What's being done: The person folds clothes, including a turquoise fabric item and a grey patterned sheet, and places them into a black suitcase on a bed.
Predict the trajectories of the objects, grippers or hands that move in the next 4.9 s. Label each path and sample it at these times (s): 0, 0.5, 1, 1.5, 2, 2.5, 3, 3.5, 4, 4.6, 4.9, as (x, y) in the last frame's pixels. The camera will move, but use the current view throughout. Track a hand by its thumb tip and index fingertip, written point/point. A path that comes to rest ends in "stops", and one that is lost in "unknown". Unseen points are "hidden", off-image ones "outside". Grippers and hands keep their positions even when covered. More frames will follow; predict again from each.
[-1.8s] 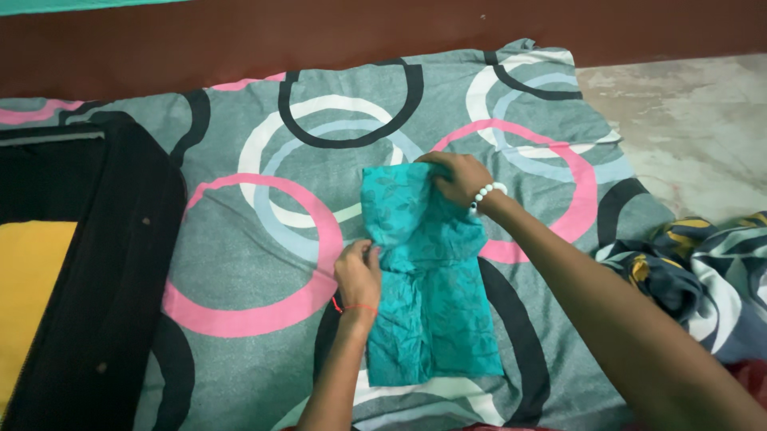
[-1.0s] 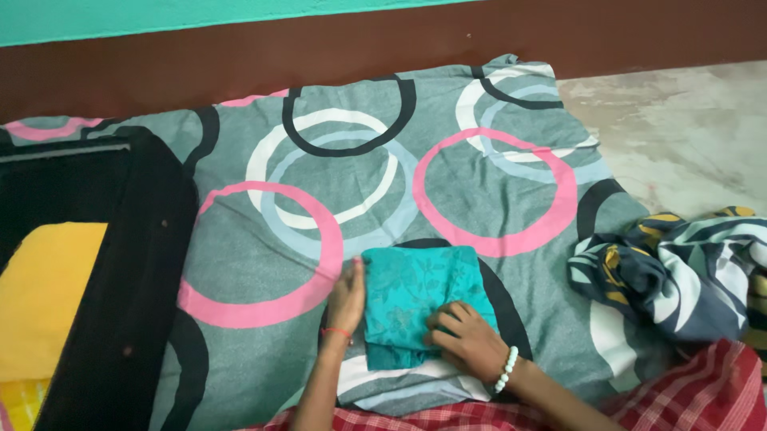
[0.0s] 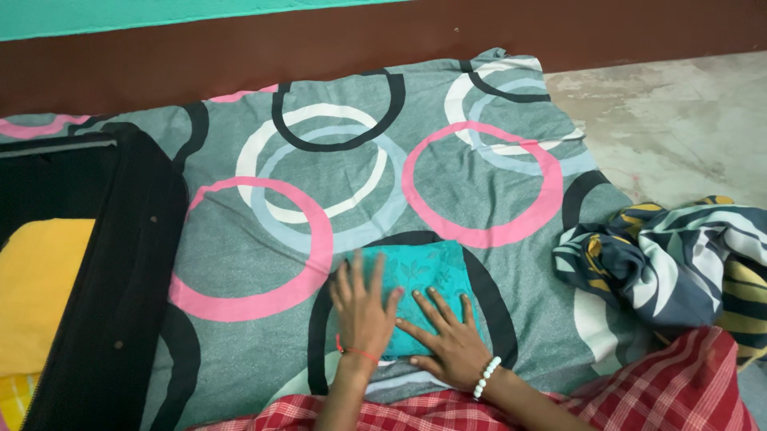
turquoise patterned cloth: (410, 297) (410, 297) (410, 297) (410, 297) (410, 297) (410, 297) (410, 297) (408, 299) (416, 295) (424, 290) (370, 245)
left hand: (399, 291)/(379, 258) (410, 303)/(394, 271) (412, 304)/(395, 271) (414, 303)/(397, 270) (414, 303)/(396, 271) (415, 303)/(398, 271) (409, 284)/(395, 255) (387, 295)/(346, 297) (382, 306)/(382, 305) (389, 298)/(385, 286) (324, 250)/(323, 236)
right hand: (411, 360)/(399, 320) (422, 317)/(433, 282) (456, 244)/(475, 237) (482, 239)/(486, 237) (452, 242)/(452, 237) (452, 240)/(459, 229) (407, 275)/(411, 246) (448, 284)/(470, 278) (452, 302)/(445, 298) (457, 304)/(455, 287) (407, 265)/(403, 250)

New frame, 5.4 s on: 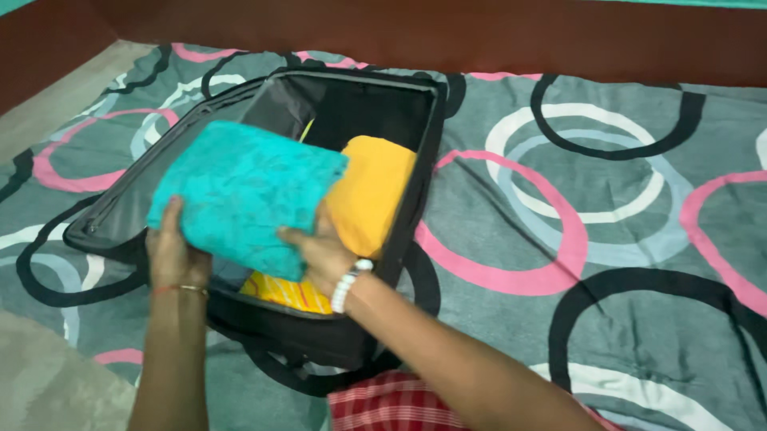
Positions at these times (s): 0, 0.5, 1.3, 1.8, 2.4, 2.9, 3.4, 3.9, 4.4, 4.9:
turquoise patterned cloth: (246, 195) (243, 226) (243, 228) (238, 238) (238, 238) (238, 238) hidden hidden hidden hidden
left hand: (178, 199)/(182, 188) (183, 231)/(142, 222) (254, 228)/(212, 203) (274, 213)/(246, 185) (244, 271)/(259, 246) (487, 242)/(480, 208) (697, 398)/(659, 348) outside outside outside
right hand: (280, 234)/(297, 198) (264, 272)/(284, 231) (246, 297)/(242, 292) (246, 298)/(257, 256) (235, 311)/(244, 269) (560, 351)/(573, 315) (678, 423)/(679, 384) outside outside outside

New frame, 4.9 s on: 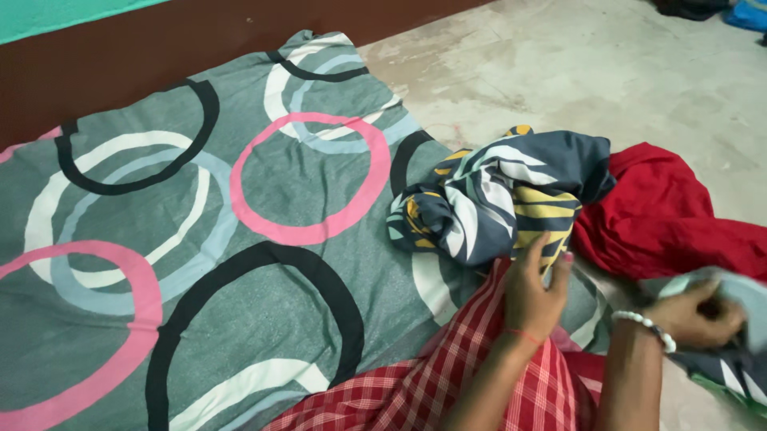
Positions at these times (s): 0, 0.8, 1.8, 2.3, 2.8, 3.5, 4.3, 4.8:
grey cloth with ring pattern: (726, 304) (219, 219) (267, 159) (344, 247) (305, 317) (307, 328) (269, 254) (272, 253)
left hand: (568, 254)/(548, 231) (226, 305)/(199, 293) (315, 289)/(314, 260) (262, 323)/(253, 295) (268, 335)/(237, 301) (175, 315)/(173, 295) (186, 330)/(128, 288) (157, 317)/(146, 303)
right hand: (714, 280)/(710, 296) (333, 359)/(335, 347) (296, 288)/(299, 261) (337, 294)/(324, 297) (300, 350)/(289, 361) (352, 259)/(361, 242) (372, 250)/(384, 215) (379, 318)/(382, 296)

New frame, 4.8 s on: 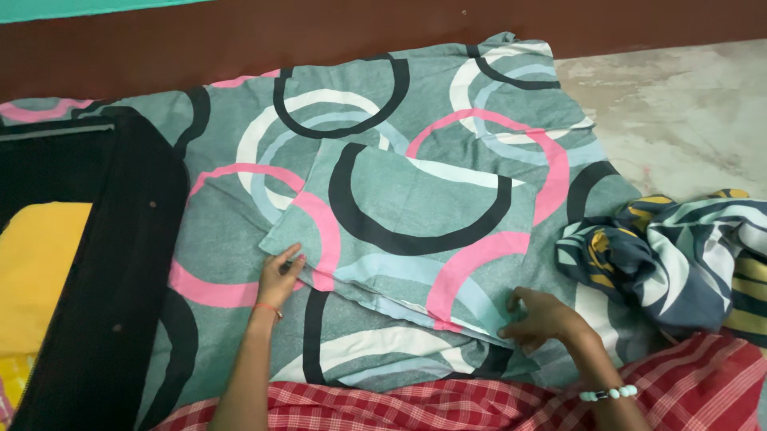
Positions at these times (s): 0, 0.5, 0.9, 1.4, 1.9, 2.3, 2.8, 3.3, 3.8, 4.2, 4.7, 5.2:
grey cloth with ring pattern: (407, 236) (406, 248) (414, 286) (411, 245) (409, 248) (407, 253) (414, 269) (405, 185) (408, 214) (411, 203) (403, 236) (392, 206)
left hand: (305, 258)/(299, 245) (297, 288)/(288, 283) (291, 355)/(293, 346) (305, 140)/(275, 102) (310, 303)/(282, 304) (305, 325)/(309, 317) (291, 312)/(298, 312) (263, 227)/(267, 209) (305, 259)/(301, 265) (237, 228)/(237, 231) (198, 228)/(198, 222) (188, 110)/(183, 108)
right hand: (504, 333)/(510, 312) (502, 339)/(504, 312) (523, 370)/(521, 345) (474, 162)/(494, 106) (507, 283)/(524, 246) (537, 347)/(520, 335) (534, 306)/(525, 302) (553, 215)/(555, 185) (516, 260)/(523, 260) (588, 221)/(573, 222) (593, 209)/(590, 206) (594, 90)/(586, 105)

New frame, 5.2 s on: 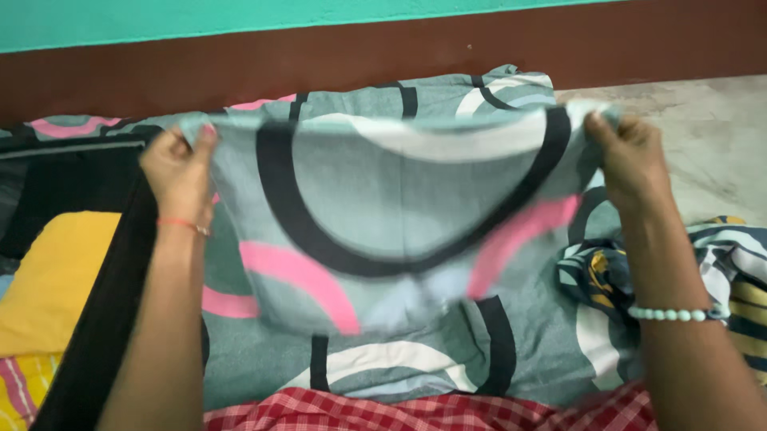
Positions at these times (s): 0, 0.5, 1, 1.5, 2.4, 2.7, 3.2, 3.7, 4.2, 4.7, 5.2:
grey cloth with ring pattern: (401, 215) (414, 218) (412, 249) (411, 257) (416, 237) (411, 241) (415, 276) (414, 273) stops
left hand: (214, 122)/(209, 120) (272, 269)/(265, 284) (274, 325)/(268, 320) (270, 333)/(263, 333) (317, 226)/(282, 210) (302, 252)/(280, 244) (300, 283)/(286, 265) (301, 265)/(295, 246) (418, 287)/(408, 254) (348, 268)/(333, 244) (407, 264)/(402, 238)
right hand: (597, 108)/(590, 123) (554, 245)/(556, 253) (555, 293)/(560, 305) (570, 323)/(579, 332) (519, 229)/(537, 214) (521, 238)/(518, 231) (529, 274)/(528, 271) (534, 270)/(532, 262) (406, 279)/(413, 251) (515, 263)/(540, 246) (427, 249)/(431, 224)

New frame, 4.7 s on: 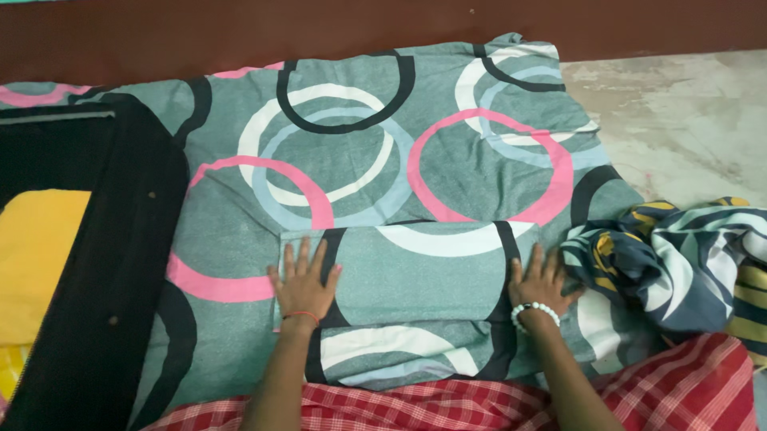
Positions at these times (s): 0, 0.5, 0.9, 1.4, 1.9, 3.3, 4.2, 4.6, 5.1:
grey cloth with ring pattern: (415, 274) (415, 274) (415, 272) (411, 244) (404, 256) stops
left hand: (337, 268)/(321, 241) (401, 262)/(395, 235) (308, 251)/(262, 231) (289, 221)/(281, 227) (265, 290)/(277, 289) (363, 239)/(345, 211) (495, 279)/(475, 247) (486, 286)/(471, 255) (368, 291)/(360, 271)
right hand: (513, 261)/(539, 244) (422, 246)/(426, 220) (513, 236)/(553, 217) (529, 212)/(542, 211) (546, 305)/(532, 293) (461, 219)/(471, 196) (543, 256)/(545, 257) (537, 256)/(547, 239) (539, 258)/(547, 256)

